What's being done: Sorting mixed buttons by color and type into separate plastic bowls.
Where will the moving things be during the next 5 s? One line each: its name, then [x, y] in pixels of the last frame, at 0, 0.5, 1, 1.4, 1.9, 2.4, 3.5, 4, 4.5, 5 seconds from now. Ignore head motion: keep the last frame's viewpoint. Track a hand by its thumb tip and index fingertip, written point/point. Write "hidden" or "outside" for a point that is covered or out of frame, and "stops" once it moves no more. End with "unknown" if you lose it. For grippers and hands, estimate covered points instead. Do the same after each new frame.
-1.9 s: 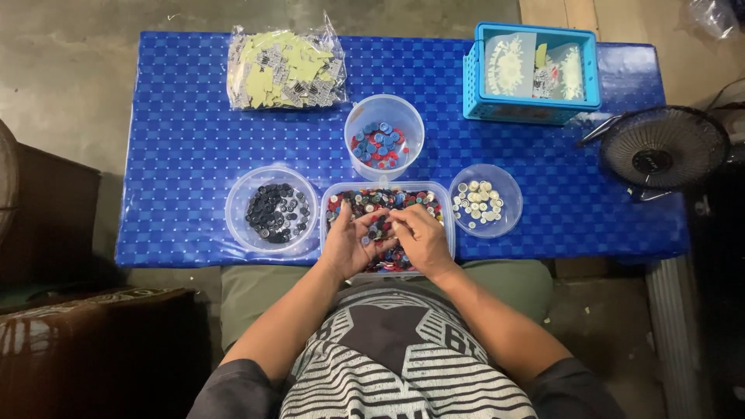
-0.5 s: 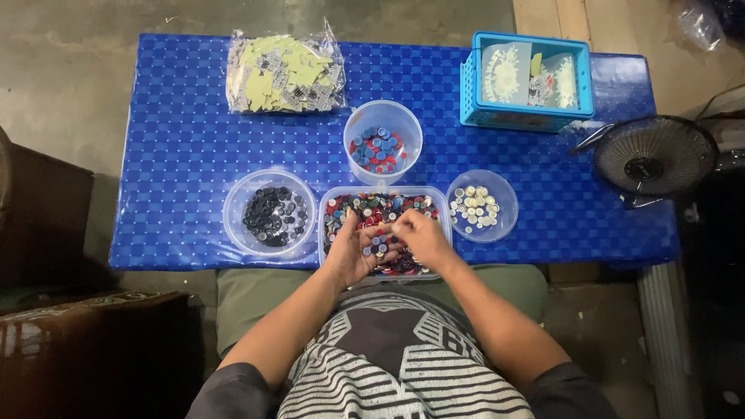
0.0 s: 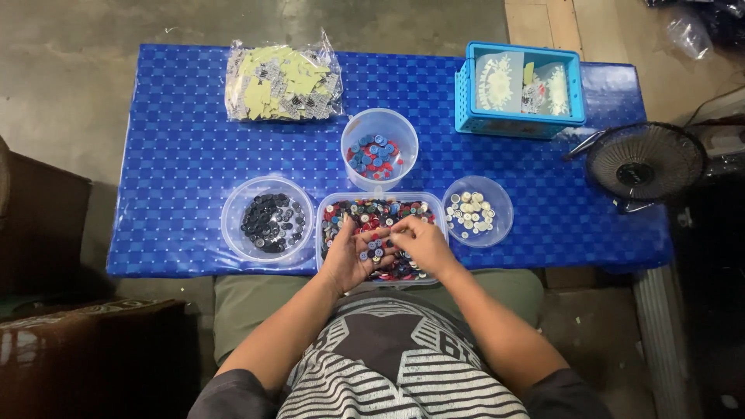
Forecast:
left hand: [344, 217]/[387, 232] [345, 216]/[389, 233] [349, 220]/[390, 237] [335, 219]/[379, 233] [343, 222]/[375, 235] [334, 219]/[377, 227] [328, 213]/[377, 220] [334, 219]/[378, 228] stops
right hand: [392, 239]/[394, 233] [401, 231]/[402, 233] [410, 233]/[409, 227] [432, 209]/[406, 213] [369, 195]/[351, 193] [376, 240]/[379, 239] [384, 203]/[379, 201] [379, 236]/[379, 237] [403, 228]/[402, 224] [403, 229]/[399, 222]

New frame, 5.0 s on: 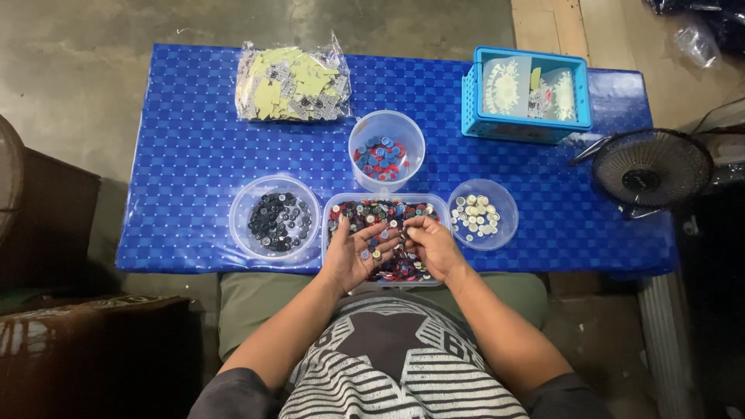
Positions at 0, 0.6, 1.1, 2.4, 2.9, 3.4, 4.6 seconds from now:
left hand: [339, 216]/[385, 226] [346, 220]/[386, 230] [347, 218]/[384, 225] [331, 214]/[377, 221] [334, 217]/[380, 225] [332, 215]/[382, 222] [374, 229]/[382, 219]
right hand: [409, 230]/[405, 222] [377, 223]/[374, 214] [370, 247]/[366, 244] [381, 235]/[373, 227] [389, 232]/[387, 232] [406, 235]/[399, 229] [410, 222]/[407, 216]

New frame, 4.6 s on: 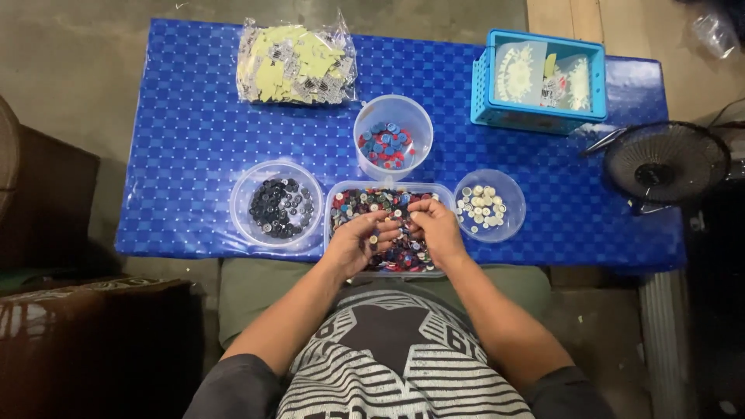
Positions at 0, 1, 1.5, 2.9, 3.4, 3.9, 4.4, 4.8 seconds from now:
left hand: [377, 221]/[385, 211] [351, 204]/[387, 212] [349, 206]/[388, 213] [393, 227]/[385, 211] [384, 235]/[378, 217] [380, 240]/[379, 222] [374, 238]/[372, 233] [378, 250]/[357, 243]
right hand: [413, 215]/[411, 209] [392, 228]/[393, 224] [371, 230]/[377, 231] [411, 191]/[412, 185] [425, 145]/[427, 149] [422, 157]/[426, 160] [404, 203]/[398, 188] [425, 256]/[435, 239]

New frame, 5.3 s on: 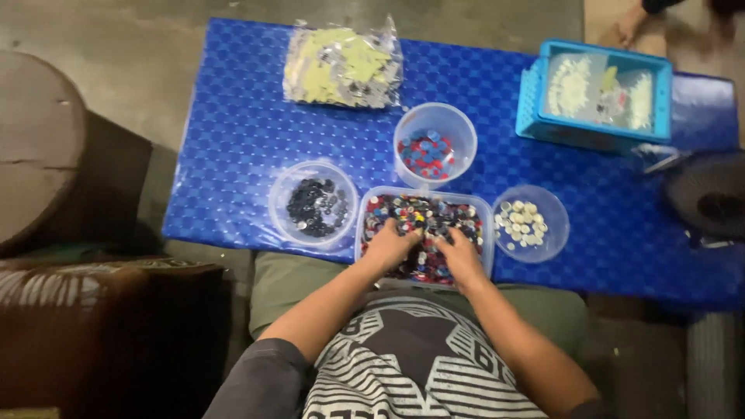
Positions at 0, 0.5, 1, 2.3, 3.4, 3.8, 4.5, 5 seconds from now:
left hand: [419, 232]/[400, 228] [416, 225]/[410, 220] [410, 211]/[433, 226] [381, 209]/[425, 224] [375, 214]/[422, 226] stops
right hand: [436, 239]/[443, 231] [459, 235]/[450, 224] [443, 239]/[436, 219] [441, 235]/[438, 233] [428, 245]/[426, 236] [443, 236]/[442, 239] [421, 245]/[423, 239] [424, 243]/[429, 240]

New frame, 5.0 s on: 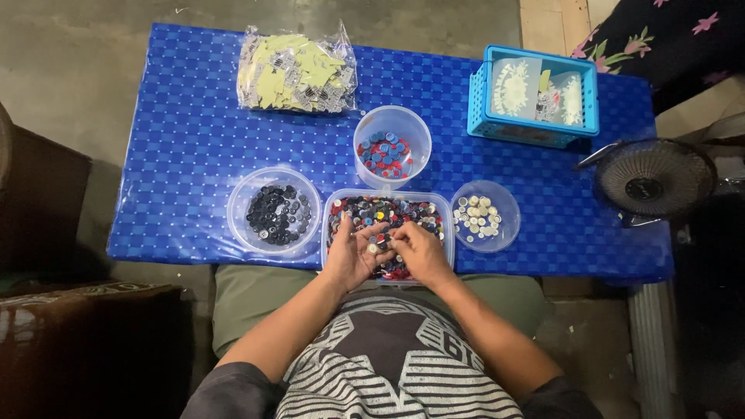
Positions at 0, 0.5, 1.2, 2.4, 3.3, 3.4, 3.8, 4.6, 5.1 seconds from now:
right hand: [390, 241]/[395, 238] [409, 232]/[407, 229] [416, 166]/[419, 150] [376, 247]/[379, 241] [381, 205]/[380, 200] [394, 224]/[391, 221] [390, 239]/[389, 233] [393, 240]/[390, 236] [394, 228]/[394, 232]

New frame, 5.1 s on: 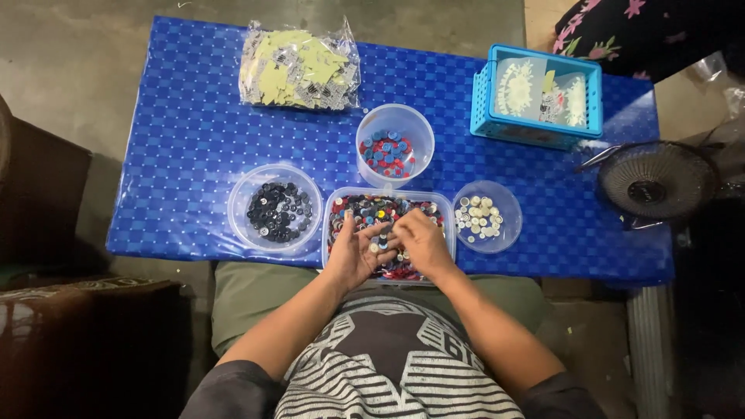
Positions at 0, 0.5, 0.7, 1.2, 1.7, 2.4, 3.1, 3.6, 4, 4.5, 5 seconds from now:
left hand: [343, 216]/[389, 225] [348, 218]/[388, 223] [346, 220]/[387, 224] [342, 217]/[386, 224] [383, 229]/[389, 228] [375, 240]/[372, 234] [384, 228]/[373, 230] [384, 231]/[382, 228] [378, 215]/[376, 201] [380, 239]/[380, 228] [364, 217]/[358, 204]
right hand: [395, 227]/[395, 232] [383, 238]/[389, 237] [392, 233]/[396, 236] [386, 240]/[386, 234] [406, 218]/[400, 228] [406, 202]/[400, 194] [404, 237]/[405, 228] [421, 232]/[409, 227] [403, 214]/[396, 203] [383, 230]/[381, 224] [411, 222]/[417, 206]

